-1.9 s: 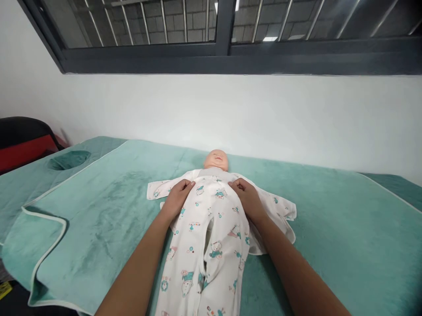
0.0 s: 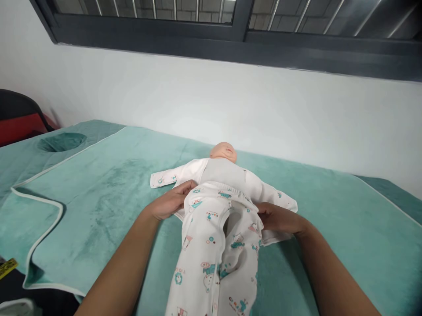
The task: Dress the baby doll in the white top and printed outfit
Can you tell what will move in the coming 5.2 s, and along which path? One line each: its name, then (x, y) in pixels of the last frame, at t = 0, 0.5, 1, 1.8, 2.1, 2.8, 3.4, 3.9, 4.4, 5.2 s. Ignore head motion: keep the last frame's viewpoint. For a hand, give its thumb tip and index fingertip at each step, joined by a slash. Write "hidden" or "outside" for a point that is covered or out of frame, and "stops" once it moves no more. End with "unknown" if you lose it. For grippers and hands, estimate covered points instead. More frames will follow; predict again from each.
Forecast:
white printed baby pants: (218, 246) (223, 245) (230, 247) (229, 247) (225, 247) (224, 245) (222, 246) (219, 239) (223, 231) (222, 227)
baby doll: (224, 173) (222, 171) (221, 170) (221, 170) (221, 169) (221, 167) (221, 170) (217, 160) stops
left hand: (198, 199)/(198, 196) (200, 190)/(193, 193) (205, 206)/(212, 194) (200, 207)/(211, 203) (202, 202)/(210, 193) (199, 189)/(196, 190) (200, 186)/(201, 185) (202, 168)/(197, 172) (207, 169)/(205, 172) (201, 164)/(207, 161)
right hand: (252, 230)/(250, 232) (249, 215)/(240, 213) (245, 212)/(240, 212) (246, 214)/(239, 211) (246, 210)/(238, 209) (244, 196)/(240, 190) (245, 194)/(244, 185) (245, 185)/(243, 189) (239, 173)/(238, 178) (236, 165)/(236, 167)

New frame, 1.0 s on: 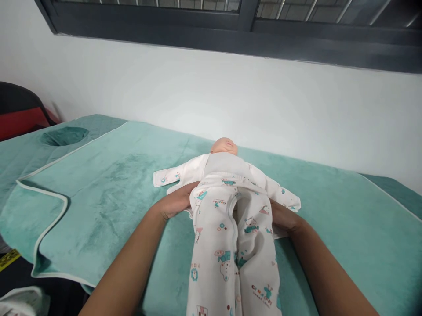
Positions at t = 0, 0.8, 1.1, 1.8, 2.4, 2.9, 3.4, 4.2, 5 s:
white printed baby pants: (233, 242) (232, 242) (229, 242) (227, 240) (225, 241) (223, 234) (226, 226) (225, 223) (226, 229)
baby doll: (226, 165) (226, 165) (226, 165) (225, 163) (225, 165) (221, 156) stops
left hand: (209, 201)/(215, 189) (203, 202)/(214, 198) (206, 197)/(213, 189) (202, 184)/(199, 185) (204, 181)/(204, 180) (206, 164)/(200, 167) (210, 165)/(208, 168) (204, 160)/(210, 157) (195, 179)/(201, 177)
right hand: (249, 208)/(243, 208) (250, 210)/(242, 207) (250, 206)/(241, 205) (247, 192)/(243, 187) (249, 190)/(248, 181) (249, 181)/(246, 185) (242, 169)/(242, 174) (240, 161)/(239, 164) (251, 182)/(250, 175)

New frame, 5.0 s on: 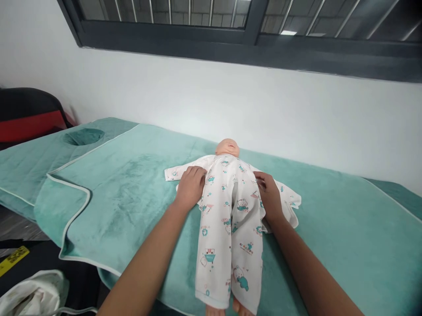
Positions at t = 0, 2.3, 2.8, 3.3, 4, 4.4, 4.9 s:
white printed baby top: (254, 172) (254, 172) (256, 177) (259, 182) (258, 187) (260, 186) (235, 182)
white printed baby pants: (231, 224) (233, 236) (238, 234) (244, 232) (238, 249) stops
left hand: (203, 177)/(209, 175) (199, 224)/(205, 218) unknown
right hand: (254, 181)/(253, 175) (280, 251)/(269, 238) unknown

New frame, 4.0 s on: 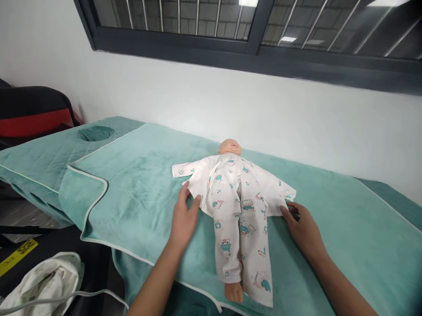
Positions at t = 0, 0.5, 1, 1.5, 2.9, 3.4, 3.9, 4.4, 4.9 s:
white printed baby top: (257, 182) (259, 180) (237, 175) (234, 178) (233, 177) (235, 183) (236, 188) (235, 192) (237, 193)
left hand: (198, 196)/(191, 183) (195, 182)/(195, 178) (219, 178)/(223, 178) (190, 171)/(189, 168) (240, 197)/(256, 192) (211, 206)/(220, 197) (218, 168)/(225, 166) (233, 153)/(233, 157) (235, 149)/(235, 150)
right hand: (282, 207)/(286, 202) (291, 178)/(291, 180) (255, 205)/(253, 207) (222, 159)/(223, 161) (232, 157)/(226, 162) (243, 158)/(238, 160) (237, 158)/(245, 163) (241, 150)/(239, 153) (238, 151)/(236, 151)

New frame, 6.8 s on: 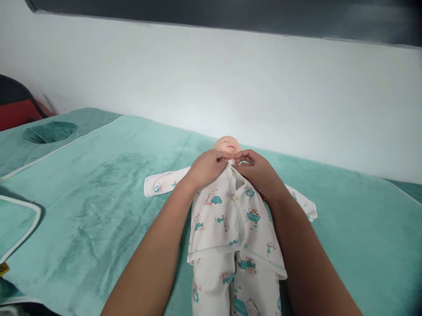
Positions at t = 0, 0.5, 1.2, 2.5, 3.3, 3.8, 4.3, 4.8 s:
left hand: (227, 160)/(235, 166) (224, 158)/(229, 161) (220, 161)/(234, 159) (222, 162)/(231, 165) (235, 177)/(234, 175) (236, 177)/(233, 171) (240, 176)/(237, 171) (233, 180)/(235, 168)
right hand: (234, 167)/(235, 160) (234, 165)/(235, 158) (240, 166)/(234, 166) (237, 175)/(243, 186) (238, 175)/(239, 180) (238, 178)/(235, 176) (238, 179)/(234, 177) (236, 183)/(236, 177)

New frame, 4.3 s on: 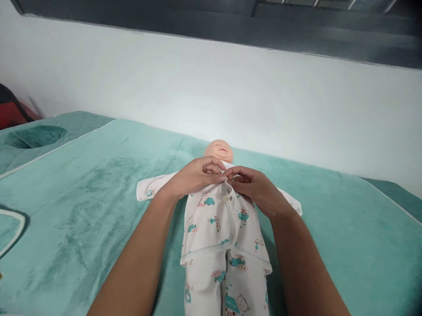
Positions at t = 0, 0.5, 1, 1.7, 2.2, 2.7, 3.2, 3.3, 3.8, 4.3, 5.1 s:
left hand: (229, 177)/(227, 172) (223, 181)/(225, 170) (225, 174)/(226, 177) (223, 203)/(220, 202) (229, 206)/(228, 205) (232, 204)/(229, 203) (230, 200)/(225, 198) (230, 200)/(226, 198) (229, 203)/(227, 200) (232, 203)/(229, 201) (231, 203)/(231, 202)
right hand: (228, 181)/(224, 179) (226, 184)/(227, 179) (227, 176)/(229, 176) (230, 219)/(228, 209) (230, 207)/(231, 217) (234, 199)/(232, 214) (239, 199)/(242, 214) (237, 200)/(238, 216) (225, 210)/(234, 208) (235, 204)/(234, 209) (232, 204)/(234, 212)

